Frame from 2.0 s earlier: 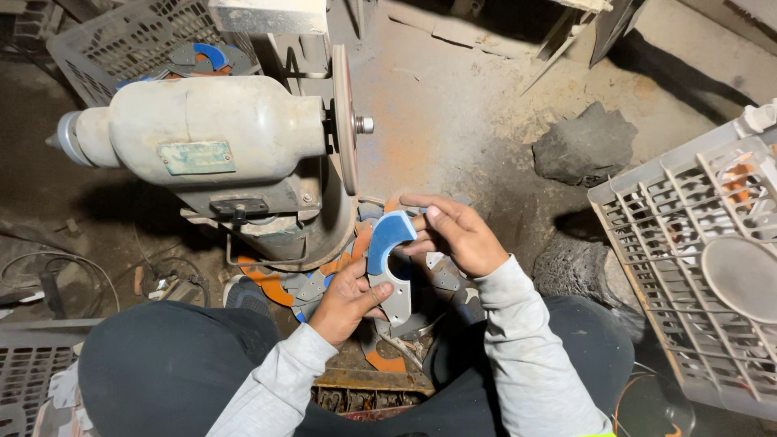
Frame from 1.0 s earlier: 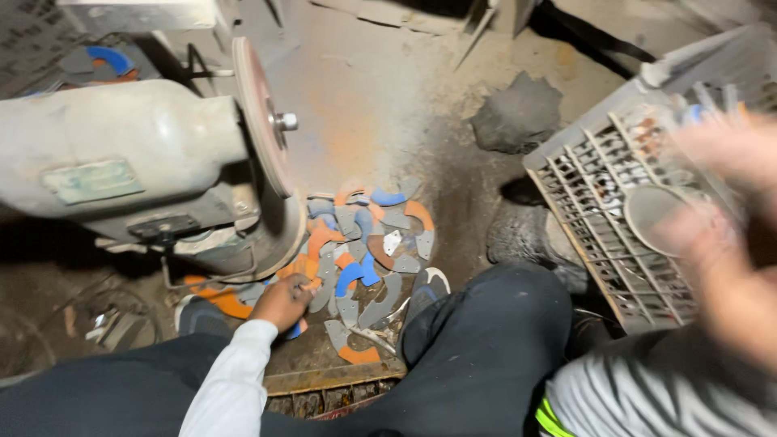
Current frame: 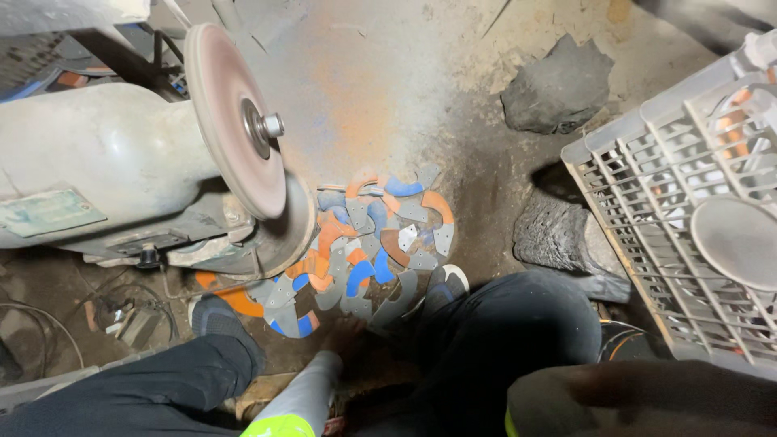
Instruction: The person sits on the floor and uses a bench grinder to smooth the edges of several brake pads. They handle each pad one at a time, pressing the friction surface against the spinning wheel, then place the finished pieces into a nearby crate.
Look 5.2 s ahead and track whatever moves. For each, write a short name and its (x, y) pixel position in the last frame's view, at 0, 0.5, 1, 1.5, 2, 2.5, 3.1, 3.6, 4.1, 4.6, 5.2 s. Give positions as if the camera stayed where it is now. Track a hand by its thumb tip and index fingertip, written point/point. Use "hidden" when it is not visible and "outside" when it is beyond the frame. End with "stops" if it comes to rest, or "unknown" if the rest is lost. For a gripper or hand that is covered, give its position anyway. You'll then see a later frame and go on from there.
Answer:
orange and grey curved brake pad: hidden hidden (355, 298) (316, 269) (302, 217) (288, 212) (309, 250) (291, 219) (305, 266) (315, 261) (298, 239)
left hand: (368, 327)/(373, 314) (369, 351)/(366, 344) (338, 319)/(336, 290) (336, 300)/(332, 279) (360, 244)/(371, 246) (351, 241)/(364, 236) (342, 278)/(332, 259) (352, 250)/(362, 249) (347, 293)/(339, 276) (357, 286)/(355, 274) (361, 271)/(372, 269)
right hand: outside/(578, 429) outside/(523, 435) (383, 237)/(396, 197) (332, 246)/(330, 229) (286, 166)/(308, 175) (271, 161)/(290, 152) (320, 214)/(310, 216) (275, 166)/(291, 166) (296, 230)/(287, 225) (300, 213)/(306, 220) (284, 192)/(297, 185)

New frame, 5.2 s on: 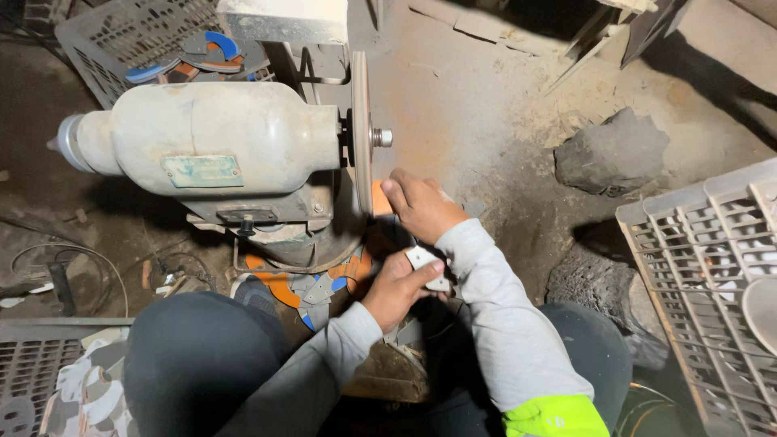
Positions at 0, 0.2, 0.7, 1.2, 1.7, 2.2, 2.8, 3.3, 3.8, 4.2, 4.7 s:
orange and grey curved brake pad: (401, 227) (407, 250) (419, 250) (402, 222) (413, 259) (407, 212) (405, 197) (396, 194) (407, 238) (407, 221) (397, 201)
left hand: (438, 267)/(445, 268) (419, 287)/(412, 269) (436, 287)/(434, 277) (437, 260)/(445, 263) (420, 292)/(422, 275) (479, 257)/(476, 238) (470, 224)/(466, 202) (460, 223)/(454, 199) (443, 280)/(446, 272) (465, 248)/(467, 247) (467, 228)/(468, 230)
right hand: (388, 187)/(392, 185) (409, 222)/(392, 222) (404, 207)/(403, 216) (387, 176)/(392, 181) (419, 234)/(402, 233) (413, 214)/(409, 199) (403, 204)/(398, 181) (395, 200)/(393, 181) (399, 229)/(399, 206) (399, 219)/(389, 190) (393, 208)/(386, 182)

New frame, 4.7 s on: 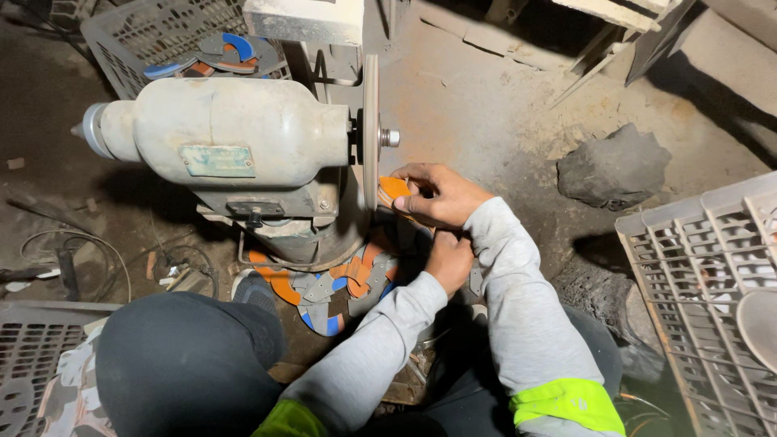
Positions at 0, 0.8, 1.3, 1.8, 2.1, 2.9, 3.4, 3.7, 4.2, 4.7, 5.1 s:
orange and grey curved brake pad: (404, 203) (396, 209) (393, 205) (391, 200) (392, 201) (420, 255) (410, 216) (407, 209) (404, 206) (400, 216) (393, 202)
left hand: (471, 232)/(472, 235) (422, 247)/(427, 264) (412, 242)/(412, 251) (410, 232)/(410, 244) (408, 236)/(409, 245) (440, 275)/(435, 286) (471, 249)/(469, 242) (473, 232)/(476, 224) (463, 259)/(463, 257) (430, 250)/(437, 269) (413, 238)/(421, 253)
right hand: (400, 207)/(394, 183) (394, 186)/(404, 168) (394, 176)/(409, 164) (394, 168)/(412, 159) (394, 169)/(411, 159) (430, 253)/(407, 228) (407, 216)/(396, 189) (403, 208)/(394, 183) (395, 198)/(395, 177) (397, 190)/(406, 166) (397, 172)/(412, 161)

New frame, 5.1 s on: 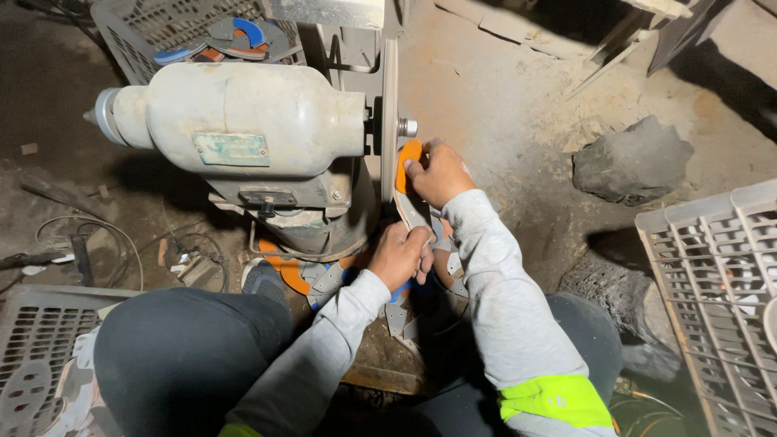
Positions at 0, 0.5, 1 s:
orange and grey curved brake pad: (404, 193) (404, 188) (440, 235)
left hand: (425, 231)/(433, 246) (421, 225)/(428, 240) (472, 284)/(485, 281)
right hand: (409, 162)/(424, 151) (408, 154)/(428, 146) (448, 218)/(470, 199)

